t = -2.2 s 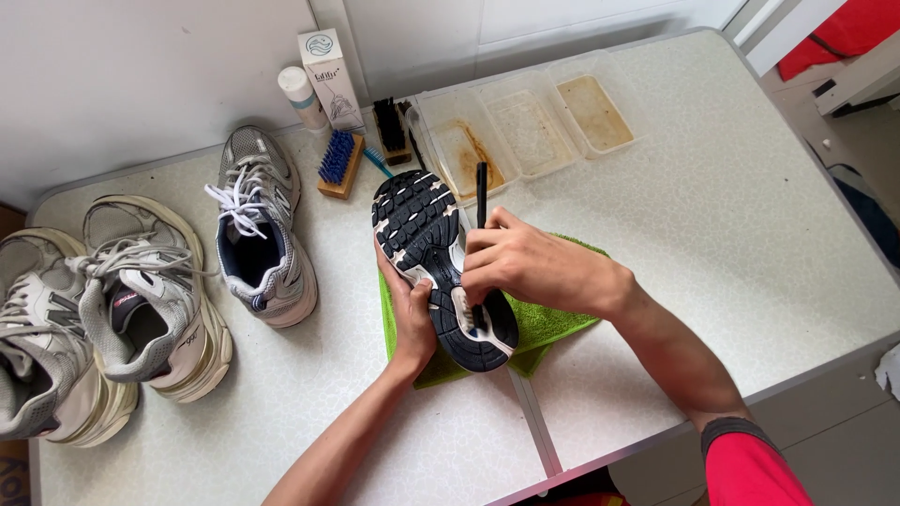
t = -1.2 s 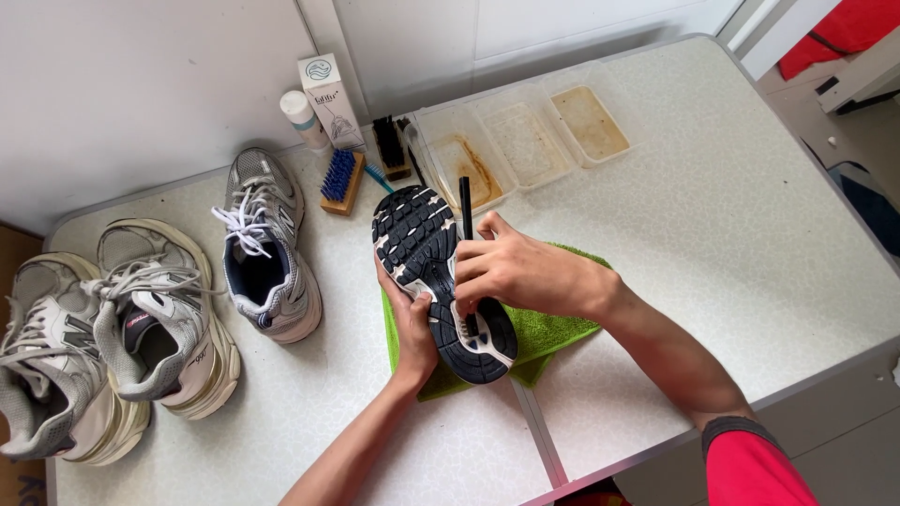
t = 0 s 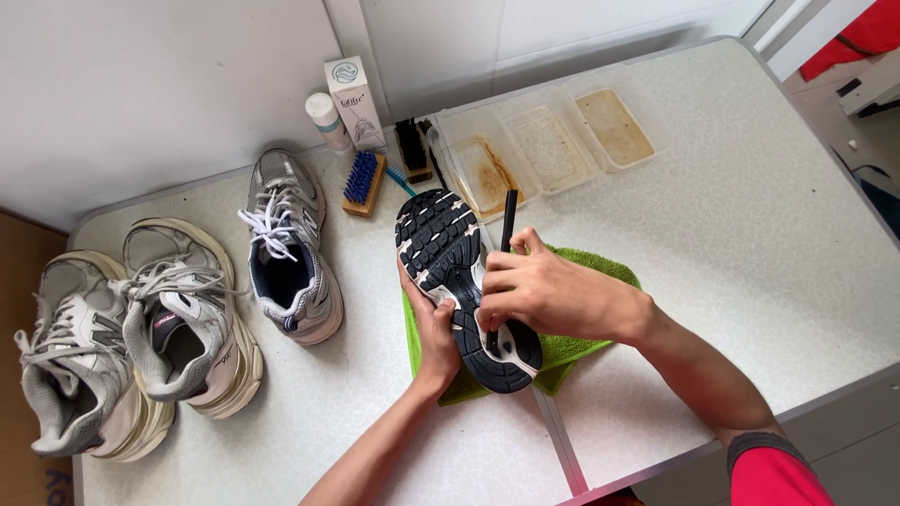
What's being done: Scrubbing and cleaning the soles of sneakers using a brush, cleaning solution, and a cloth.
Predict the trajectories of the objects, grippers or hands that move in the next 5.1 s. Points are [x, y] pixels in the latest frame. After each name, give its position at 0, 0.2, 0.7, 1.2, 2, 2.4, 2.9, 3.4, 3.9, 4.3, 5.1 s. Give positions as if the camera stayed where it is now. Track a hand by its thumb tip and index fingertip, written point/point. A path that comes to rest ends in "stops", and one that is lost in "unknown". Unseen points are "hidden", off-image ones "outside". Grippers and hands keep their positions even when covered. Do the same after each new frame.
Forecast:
thin black long-handled brush: [502, 270] [500, 273] [510, 276] [501, 263] [507, 281] [518, 272] [522, 266] [533, 278] [566, 181] [535, 212] [574, 178]
right hand: [485, 319]/[498, 321] [488, 322]/[499, 324] [495, 328]/[503, 332] [484, 316]/[500, 308] [494, 345]/[507, 334] [500, 336]/[513, 319] [498, 320]/[516, 319] [501, 333]/[521, 323] [543, 182]/[521, 175] [502, 220]/[506, 211] [543, 208]/[537, 169]

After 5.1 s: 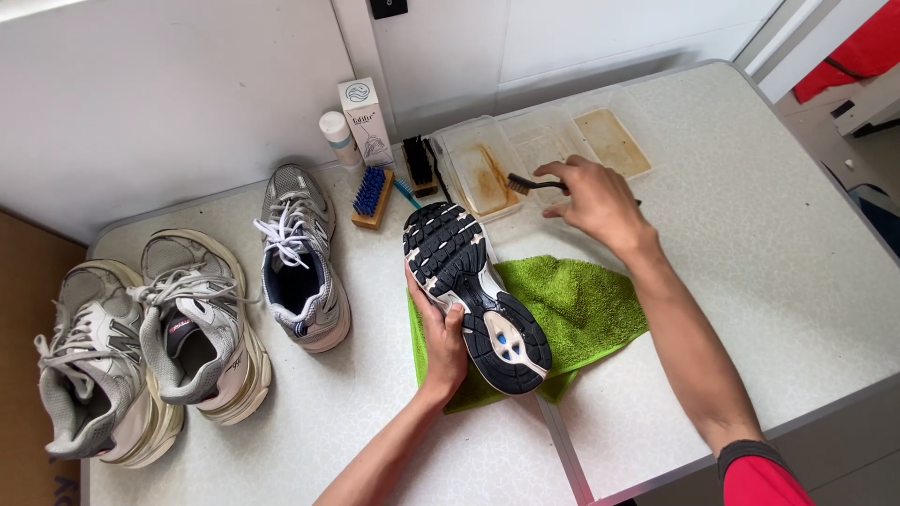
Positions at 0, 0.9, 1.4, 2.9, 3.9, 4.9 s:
thin black long-handled brush: [574, 190] [573, 194] [610, 188] [575, 278] [551, 273] [551, 279]
left hand: [464, 304]/[406, 260] [464, 305]/[406, 261] [465, 304]/[404, 260] [474, 313]/[405, 260] [481, 310]/[402, 254] [480, 309]/[403, 257]
right hand: [544, 218]/[538, 181] [555, 206]/[545, 198] [586, 188]/[594, 164] [544, 326]/[546, 311] [516, 300]/[534, 305] [514, 311]/[533, 318]

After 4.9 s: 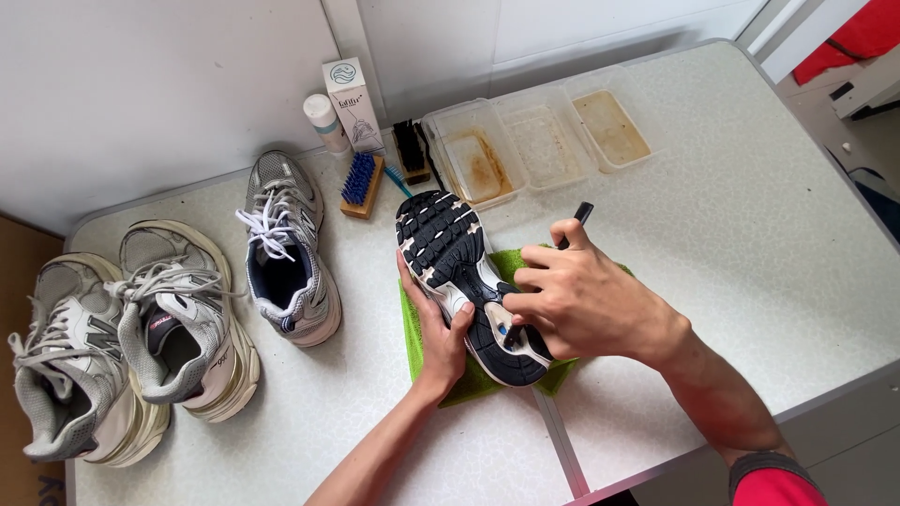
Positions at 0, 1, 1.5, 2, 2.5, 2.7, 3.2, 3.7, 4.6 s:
thin black long-handled brush: [548, 273] [561, 272] [568, 265] [565, 287] [534, 260] [520, 242] [525, 248] [540, 258] [527, 260]
right hand: [510, 306]/[530, 313] [495, 305]/[516, 302] [531, 290]/[541, 296] [537, 307]/[544, 322] [500, 306]/[526, 305] [497, 292]/[511, 294] [491, 296]/[505, 294] [520, 299]/[525, 314] [498, 324]/[494, 262]

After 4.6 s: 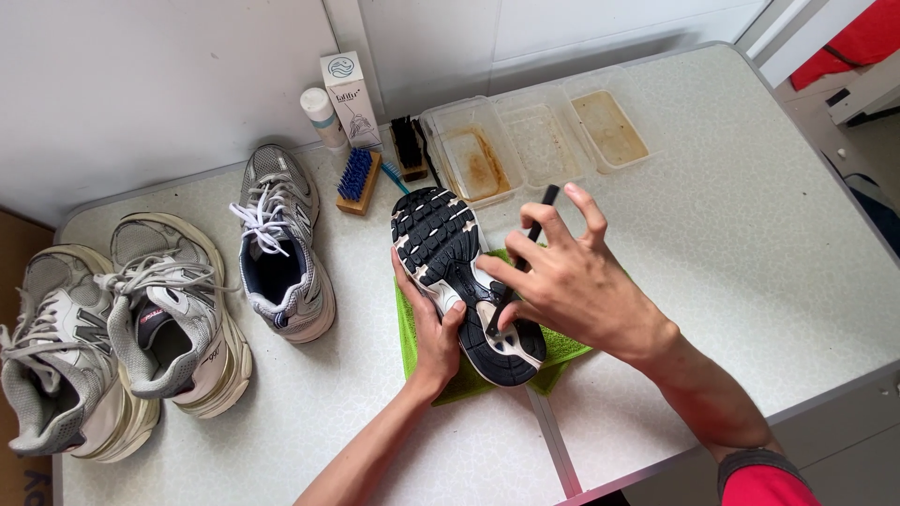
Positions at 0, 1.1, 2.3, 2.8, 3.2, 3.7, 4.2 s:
thin black long-handled brush: [523, 259] [538, 276] [515, 270] [518, 256] [522, 255] [588, 193] [582, 210]
right hand: [493, 322]/[490, 260] [546, 297]/[529, 186] [501, 225]/[501, 246] [512, 214]/[517, 237] [515, 217]/[518, 240] [613, 159]/[597, 161] [604, 210]/[599, 200]

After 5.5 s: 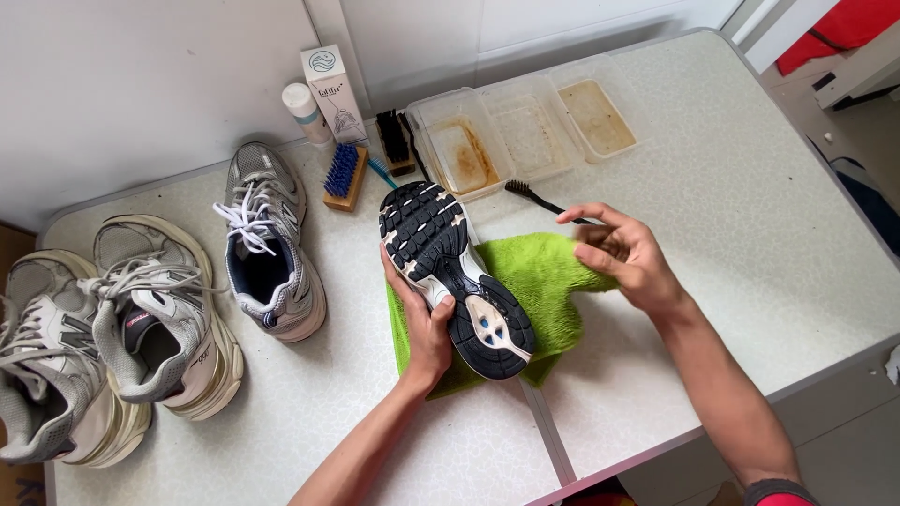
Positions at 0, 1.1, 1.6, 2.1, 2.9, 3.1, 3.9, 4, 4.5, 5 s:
green microfiber cloth: [532, 292] [483, 317] [487, 332] [485, 321] [494, 330] [497, 333] [499, 334] [500, 334] [490, 328] [522, 303]
left hand: [454, 300]/[376, 243] [450, 301]/[373, 246] [463, 339]/[372, 262] [452, 320]/[369, 253] stops
right hand: [580, 253]/[565, 217] [488, 322]/[447, 227] [493, 355]/[446, 236] [482, 344]/[436, 233] [495, 327]/[443, 296] [493, 328]/[451, 310] [491, 327]/[466, 314] [494, 327]/[472, 315] [486, 319]/[492, 316] [532, 283]/[517, 267]

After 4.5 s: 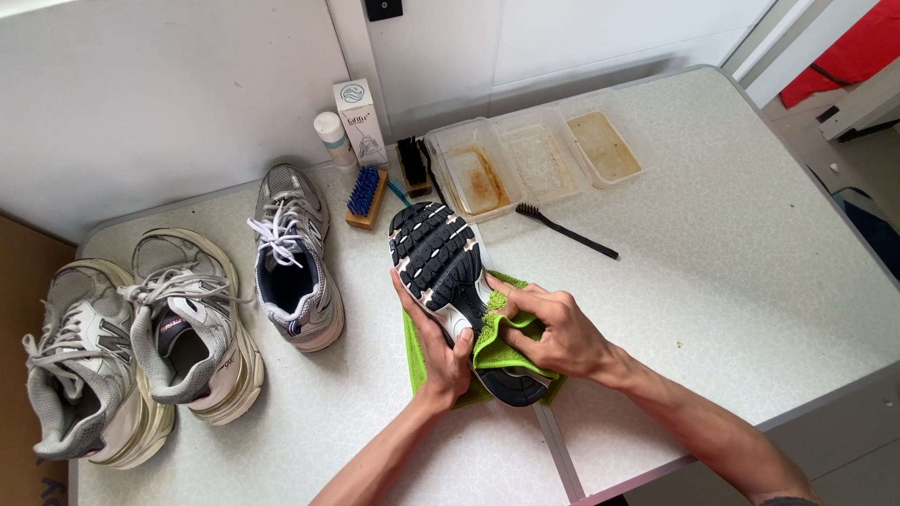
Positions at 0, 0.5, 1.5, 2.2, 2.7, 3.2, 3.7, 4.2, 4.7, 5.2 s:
green microfiber cloth: [503, 340] [535, 316] [510, 312] [513, 307] [517, 306] [503, 304] [507, 301] [511, 308] [513, 309] [537, 318]
left hand: [474, 331]/[388, 272] [468, 332]/[387, 270] [462, 325]/[391, 271] [475, 324]/[394, 268] [472, 326]/[391, 267] [473, 327]/[391, 270] [475, 327]/[395, 268] [474, 325]/[395, 268] [474, 330]/[400, 262] [453, 306]/[380, 268]
right hand: [499, 333]/[504, 329] [543, 297]/[530, 283] [507, 342]/[487, 324] [499, 343]/[499, 332] [501, 330]/[496, 326] [493, 323]/[485, 320] [499, 324]/[493, 321] [492, 334]/[495, 329] [502, 361]/[509, 365] [581, 240]/[559, 241]

